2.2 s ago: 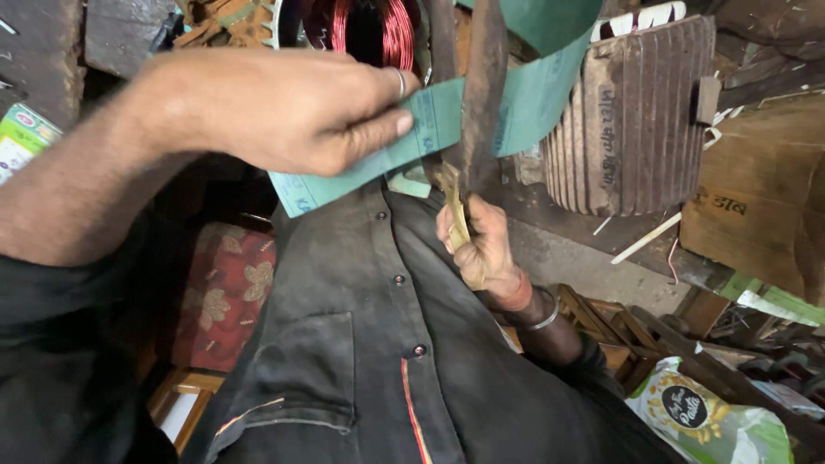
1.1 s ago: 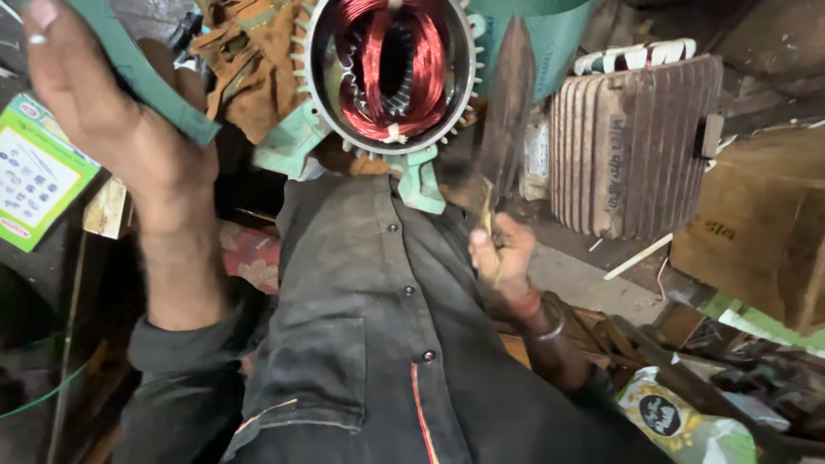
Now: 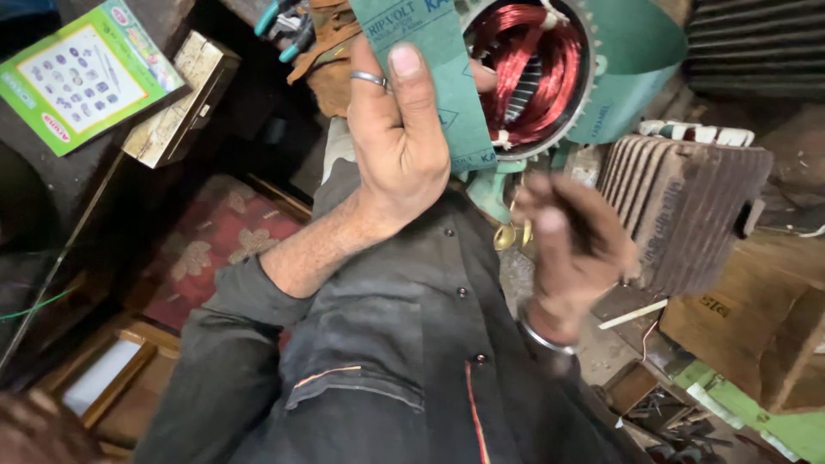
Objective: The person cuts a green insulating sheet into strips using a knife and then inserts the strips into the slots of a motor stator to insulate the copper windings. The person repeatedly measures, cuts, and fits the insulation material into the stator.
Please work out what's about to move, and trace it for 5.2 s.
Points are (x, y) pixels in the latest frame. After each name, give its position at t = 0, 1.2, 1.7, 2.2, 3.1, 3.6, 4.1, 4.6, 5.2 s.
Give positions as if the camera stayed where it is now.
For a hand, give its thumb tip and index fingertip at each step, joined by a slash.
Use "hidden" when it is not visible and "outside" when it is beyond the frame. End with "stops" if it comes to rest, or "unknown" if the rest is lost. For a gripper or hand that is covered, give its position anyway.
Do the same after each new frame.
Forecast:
large brass-handled scissors: (514, 206) (514, 206) (514, 206) (529, 194) (571, 209) (568, 209) (564, 205) stops
short green insulation strip: (432, 71) (464, 122) (426, 74) (445, 55) (518, 94) (517, 124) (509, 124) (510, 121) (519, 102)
left hand: (407, 61)/(426, 49) (504, 176)/(514, 158) (477, 99)/(465, 32) (497, 78)/(499, 47) (570, 135)/(583, 103) (565, 160)/(562, 102) (556, 158)/(558, 134) (560, 156)/(562, 123) (565, 158)/(566, 129)
right hand: (545, 207)/(552, 183) (540, 173)/(546, 160) (550, 216)/(560, 209) (500, 215)/(510, 229) (528, 315)/(498, 248) (525, 314)/(494, 250) (523, 301)/(494, 249) (518, 287)/(494, 255) (518, 278)/(503, 258)

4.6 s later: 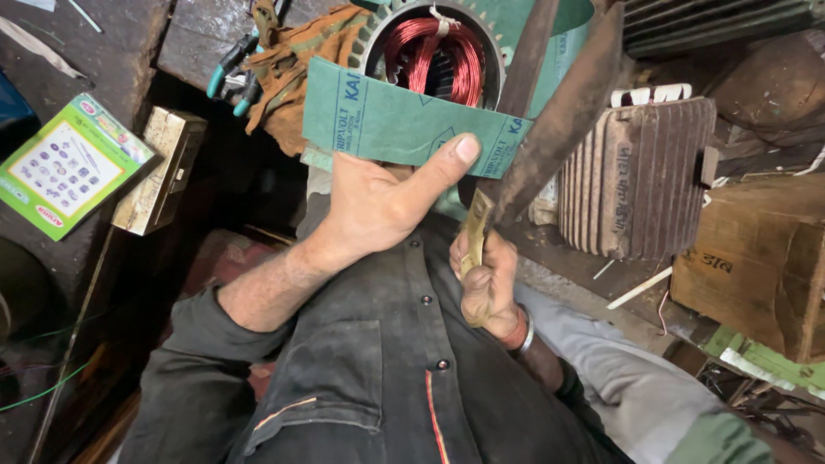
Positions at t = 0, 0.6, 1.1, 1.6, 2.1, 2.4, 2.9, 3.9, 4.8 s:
large brass-handled scissors: (495, 191) (505, 193) (515, 203) (551, 221) (621, 203) (676, 170) (636, 159) (554, 176) (547, 192)
short green insulation strip: (412, 124) (418, 105) (420, 103) (483, 110) (505, 136) (506, 159) (511, 114) (547, 138) (545, 134)
left hand: (465, 145)/(460, 115) (474, 146)/(469, 120) (478, 162)/(476, 130) (520, 173)/(528, 141) (529, 202)/(538, 173) (522, 224)/(535, 202) (516, 122)/(528, 116) (531, 140)/(528, 120) (530, 135)/(521, 120)
right hand: (477, 278)/(461, 253) (482, 271)/(475, 254) (493, 265)/(501, 257) (521, 285)/(531, 278) (558, 284)/(532, 274) (537, 233)/(543, 225) (504, 211)/(509, 217) (503, 273)/(481, 229) (491, 275)/(473, 220)

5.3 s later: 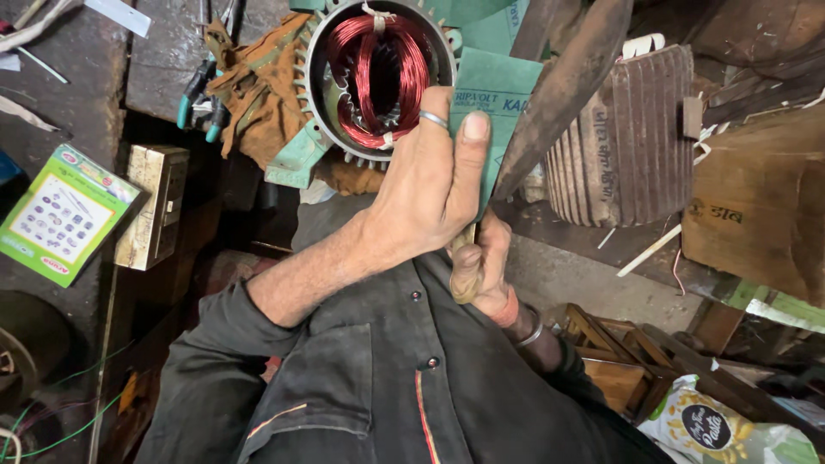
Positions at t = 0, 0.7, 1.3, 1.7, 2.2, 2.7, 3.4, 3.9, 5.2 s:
large brass-handled scissors: (508, 174) (491, 182) (492, 179) (493, 178) (492, 181) (495, 183) (498, 196) (525, 196) (493, 199)
short green insulation strip: (492, 119) (479, 127) (471, 126) (469, 133) (465, 141) (464, 145) (455, 161) (484, 143) (464, 163)
left hand: (477, 126)/(469, 108) (467, 136)/(452, 106) (455, 140)/(439, 109) (453, 148)/(443, 114) (455, 147)/(454, 100) (454, 148)/(454, 104) (449, 163)/(443, 130) (473, 151)/(471, 130) (455, 165)/(452, 148)
right hand: (465, 255)/(452, 210) (457, 247)/(454, 237) (464, 256)/(463, 243) (474, 268)/(466, 235) (475, 256)/(467, 238) (476, 256)/(478, 246) (480, 253)/(480, 261) (511, 288)/(467, 246) (473, 274)/(460, 261)

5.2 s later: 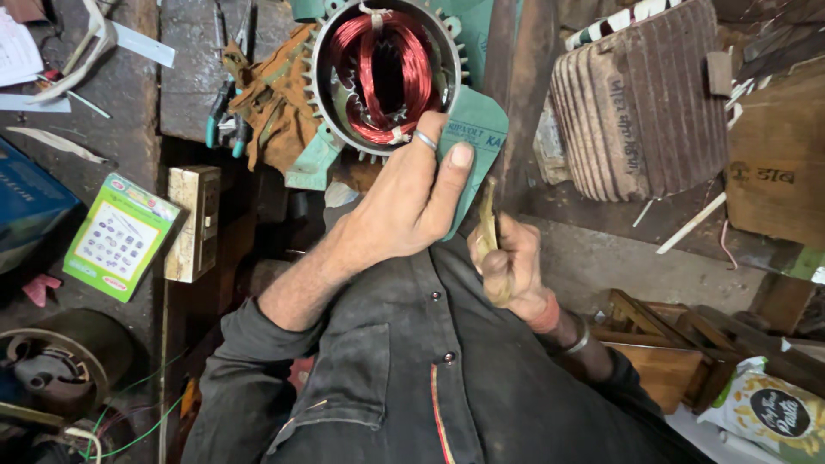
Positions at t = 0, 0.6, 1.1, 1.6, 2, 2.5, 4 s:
large brass-handled scissors: (503, 180) (510, 211) (495, 185) (469, 181) stops
short green insulation strip: (472, 148) (313, 107) (286, 121) (420, 194) (453, 190) outside (393, 31)
short green insulation strip: hidden hidden hidden (434, 276) (428, 263) (254, 144) (426, 152)
left hand: (462, 151)/(458, 135) (292, 89)/(318, 68) (334, 135)/(306, 113) (420, 252)/(419, 248) (418, 213)/(411, 220) (308, 106)/(281, 117) (427, 175)/(350, 61)
right hand: (494, 260)/(482, 249) (511, 245)/(529, 264) (507, 222)/(527, 207) (528, 208)/(533, 189) (487, 164)/(478, 127) (454, 19)/(461, 6) (433, 21)/(417, 1)

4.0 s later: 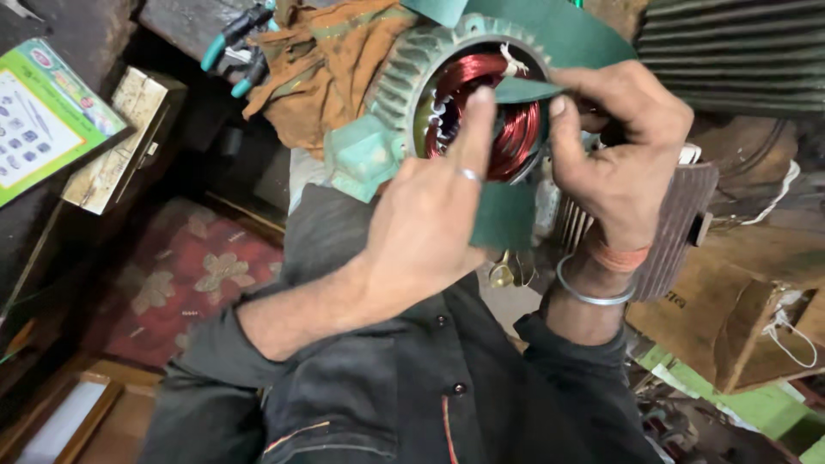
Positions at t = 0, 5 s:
short green insulation strip: (526, 90) (571, 47)
left hand: (478, 228)/(480, 101) (527, 71)/(512, 57)
right hand: (565, 100)/(563, 77) (559, 104)/(547, 150)

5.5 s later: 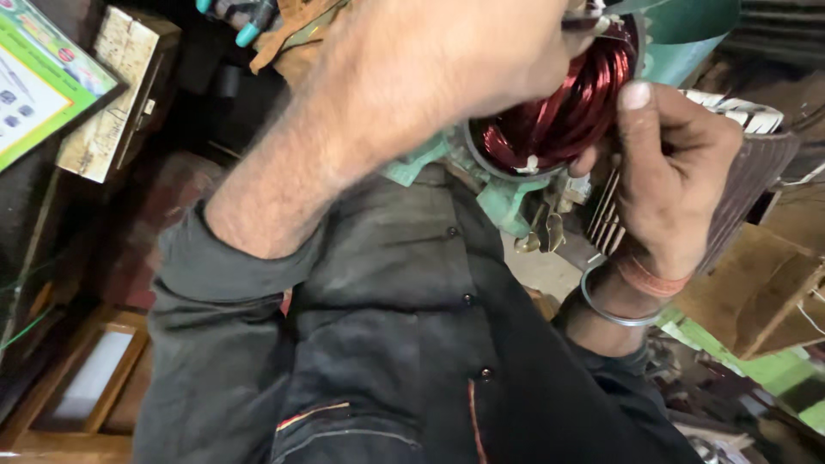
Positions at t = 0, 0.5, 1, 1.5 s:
short green insulation strip: (651, 23) (624, 45) (600, 65) (604, 55)
right hand: (636, 92)/(595, 124) (620, 83)/(594, 87) (618, 102)/(617, 92) (613, 124)/(651, 93)

